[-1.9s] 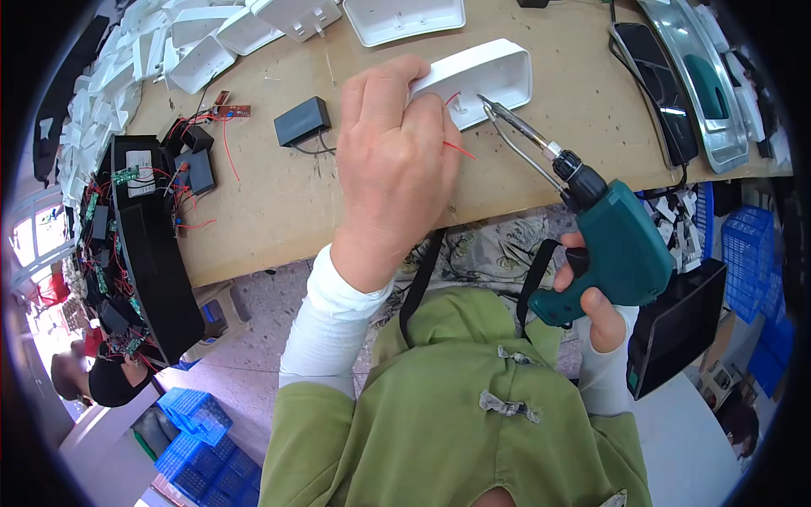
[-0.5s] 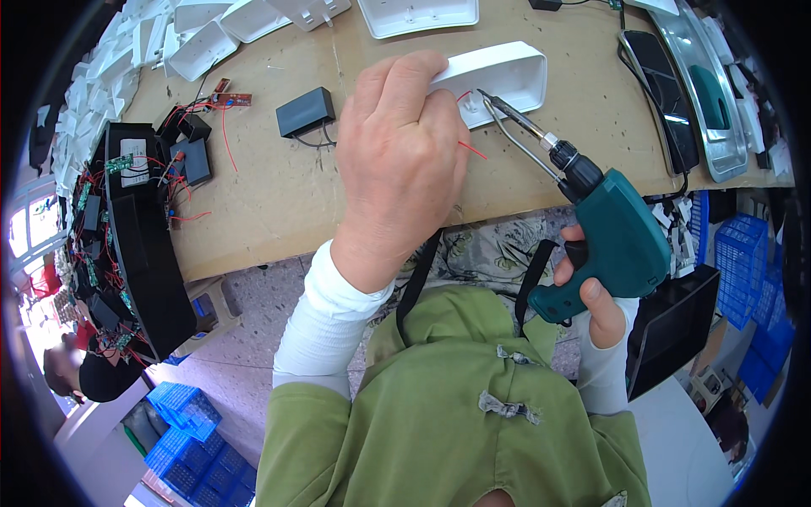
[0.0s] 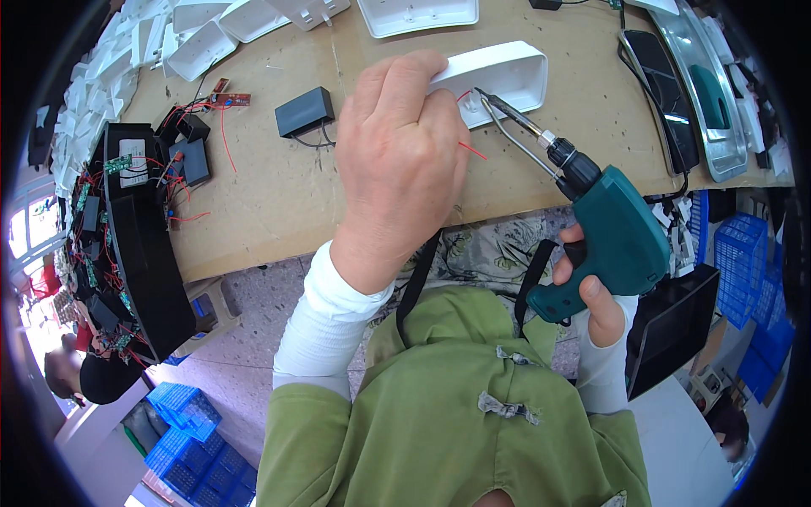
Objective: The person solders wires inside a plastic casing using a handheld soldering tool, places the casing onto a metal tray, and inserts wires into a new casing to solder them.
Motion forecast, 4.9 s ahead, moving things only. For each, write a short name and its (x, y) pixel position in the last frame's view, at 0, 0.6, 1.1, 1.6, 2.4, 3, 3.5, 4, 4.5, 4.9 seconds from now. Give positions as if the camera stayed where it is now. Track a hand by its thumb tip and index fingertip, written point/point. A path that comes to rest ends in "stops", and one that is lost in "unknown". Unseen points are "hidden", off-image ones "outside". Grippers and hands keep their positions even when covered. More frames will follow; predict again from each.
green soldering gun: (612, 223) (611, 221) (612, 220) (611, 221) (614, 222) (610, 225) (612, 224) (610, 226) (624, 234) (634, 244)
right hand: (588, 277)/(584, 214) (583, 277)/(582, 214) (582, 278)/(582, 224) (577, 279)/(581, 230) (579, 283)/(586, 218) (576, 283)/(583, 219) (579, 284)/(584, 218) (575, 285)/(584, 221) (593, 294)/(594, 219) (597, 303)/(595, 233)

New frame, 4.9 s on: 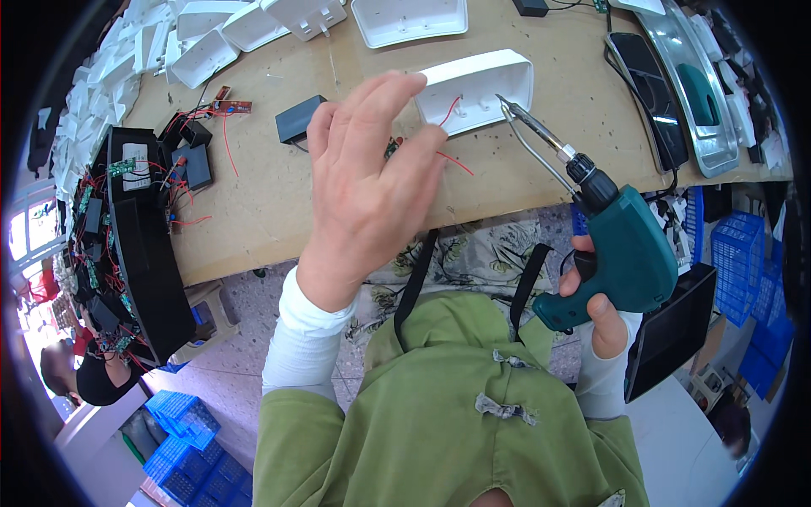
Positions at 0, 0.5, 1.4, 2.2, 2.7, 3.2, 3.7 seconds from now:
green soldering gun: (623, 240) (624, 238) (625, 235) (617, 219) (617, 214) (616, 210) (618, 200)
left hand: (424, 153)/(432, 126) (439, 176)/(445, 165) (448, 129)/(451, 126) (438, 93)/(443, 86) stops

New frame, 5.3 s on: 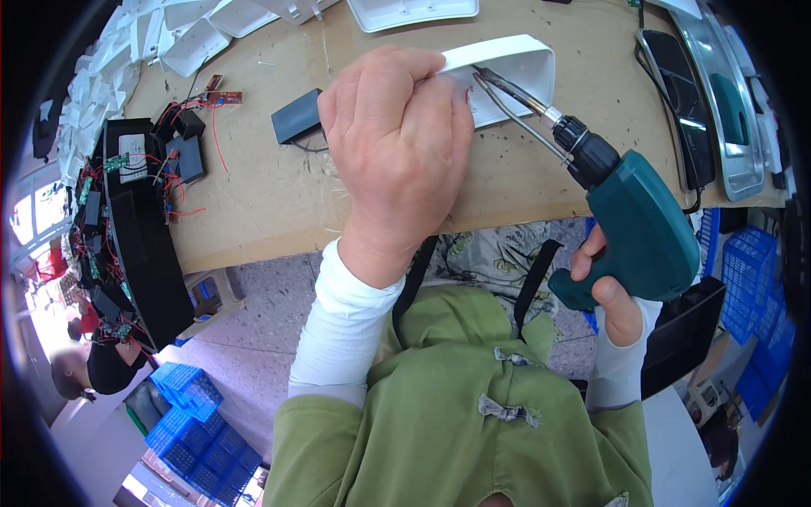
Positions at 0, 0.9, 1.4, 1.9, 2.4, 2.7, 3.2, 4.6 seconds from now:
green soldering gun: (635, 214) (635, 222) (629, 217) (633, 223) (629, 219) (629, 216) (631, 232) (712, 291)
white plastic casing: (494, 81) (494, 80) (493, 79) (491, 79) (490, 78) (491, 79) (488, 79) outside
wired circuit board with black boxes: (298, 117) (298, 117) (298, 117) (298, 117) (298, 117) (298, 116) (298, 118) outside
right hand: (593, 285)/(596, 221) (597, 290)/(601, 211) (588, 283)/(595, 201) (588, 289)/(598, 206) (588, 286)/(596, 202) (588, 284)/(599, 200) (592, 295)/(598, 218) (689, 319)/(699, 267)

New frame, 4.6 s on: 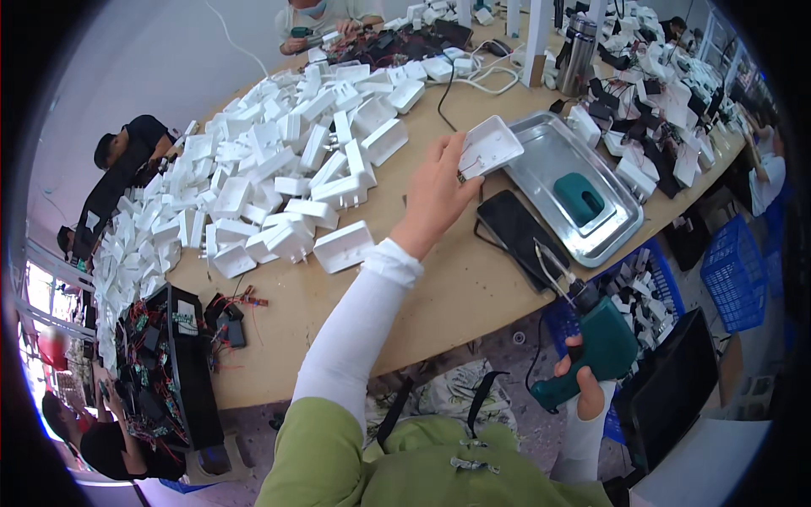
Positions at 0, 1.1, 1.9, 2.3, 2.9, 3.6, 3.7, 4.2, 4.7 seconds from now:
green soldering gun: (604, 336) (605, 328) (550, 328) (539, 330) (542, 328) (538, 327) (529, 325) (480, 309) (423, 330)
white plastic casing: (485, 148) (463, 139) stops
white plastic casing: (343, 246) (343, 246) (361, 304) (347, 311) stops
wired circuit board with black boxes: (459, 179) (403, 209) stops
wired circuit board with black boxes: (229, 313) (229, 313) (229, 313) (229, 313) (226, 310) (224, 336) (268, 348) (290, 334) (292, 333)
wired circuit board with open black box: (215, 308) (215, 308) (215, 308) (215, 308) (219, 301) (238, 302) stops
left hand: (479, 184)/(463, 138) (347, 190)/(353, 179) (358, 293)/(354, 283) (297, 305)/(299, 295) (239, 295)/(244, 294) (258, 335)/(259, 327) (330, 361)/(334, 351) (355, 357)/(354, 352) (364, 370)/(362, 358)
right hand: (586, 367)/(589, 329) (592, 361)/(588, 326) (538, 367)/(533, 326) (527, 372)/(522, 327) (529, 368)/(527, 322) (526, 369)/(525, 320) (518, 369)/(516, 319) (469, 353)/(467, 303) (404, 380)/(399, 340)

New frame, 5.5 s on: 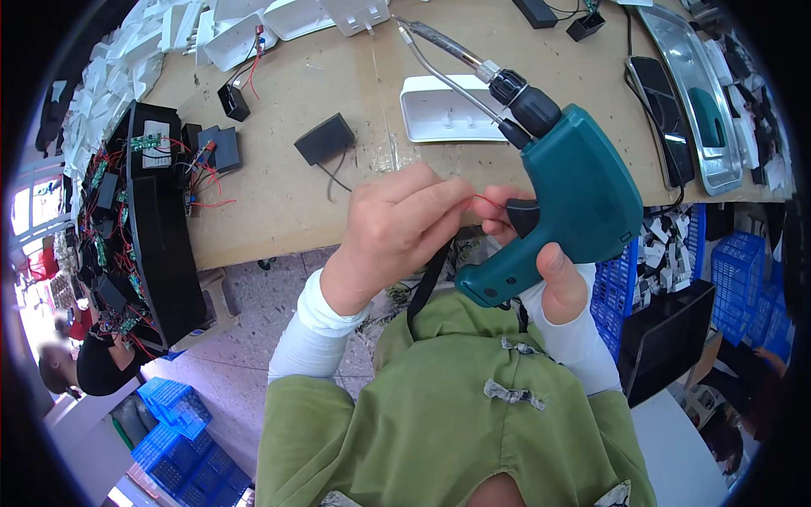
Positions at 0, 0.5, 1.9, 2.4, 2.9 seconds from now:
green soldering gun: (575, 175) (603, 176) (627, 272) (596, 247) (591, 241)
left hand: (458, 204)/(466, 189) (442, 184)/(443, 174) (427, 127)/(422, 122) (428, 124)/(421, 122) (427, 120)/(426, 112)
right hand: (564, 246)/(504, 180) (593, 243)/(532, 179) (584, 324)/(583, 252) (558, 301)/(562, 236) (555, 297)/(561, 233)

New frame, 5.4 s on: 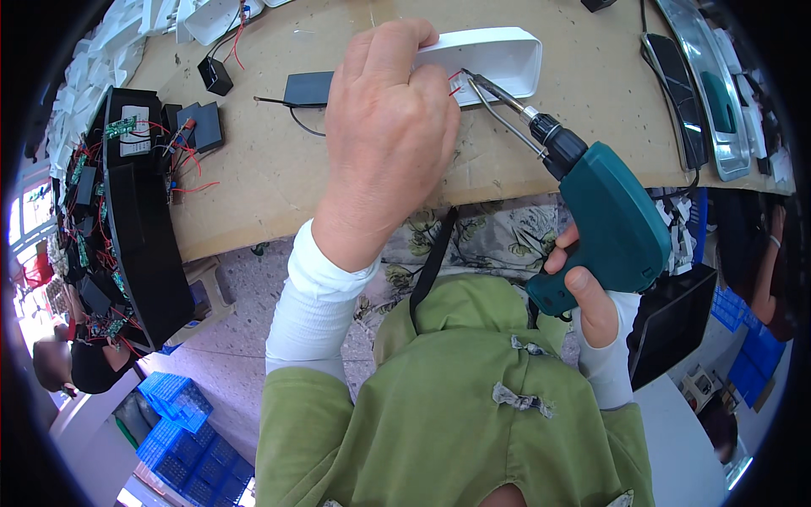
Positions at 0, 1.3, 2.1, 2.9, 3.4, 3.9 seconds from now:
green soldering gun: (608, 207) (611, 209) (633, 233) (644, 246) (654, 250) (654, 249)
left hand: (434, 85)/(434, 77) (443, 86)/(443, 77) (419, 150)/(418, 110) (441, 156)/(441, 156) (449, 143)/(465, 136) (444, 115)/(452, 114)
right hand: (564, 270)/(568, 219) (569, 274)/(579, 205) (594, 293)/(600, 216) (606, 305)/(603, 228) (618, 306)/(610, 231) (610, 309)/(613, 228)

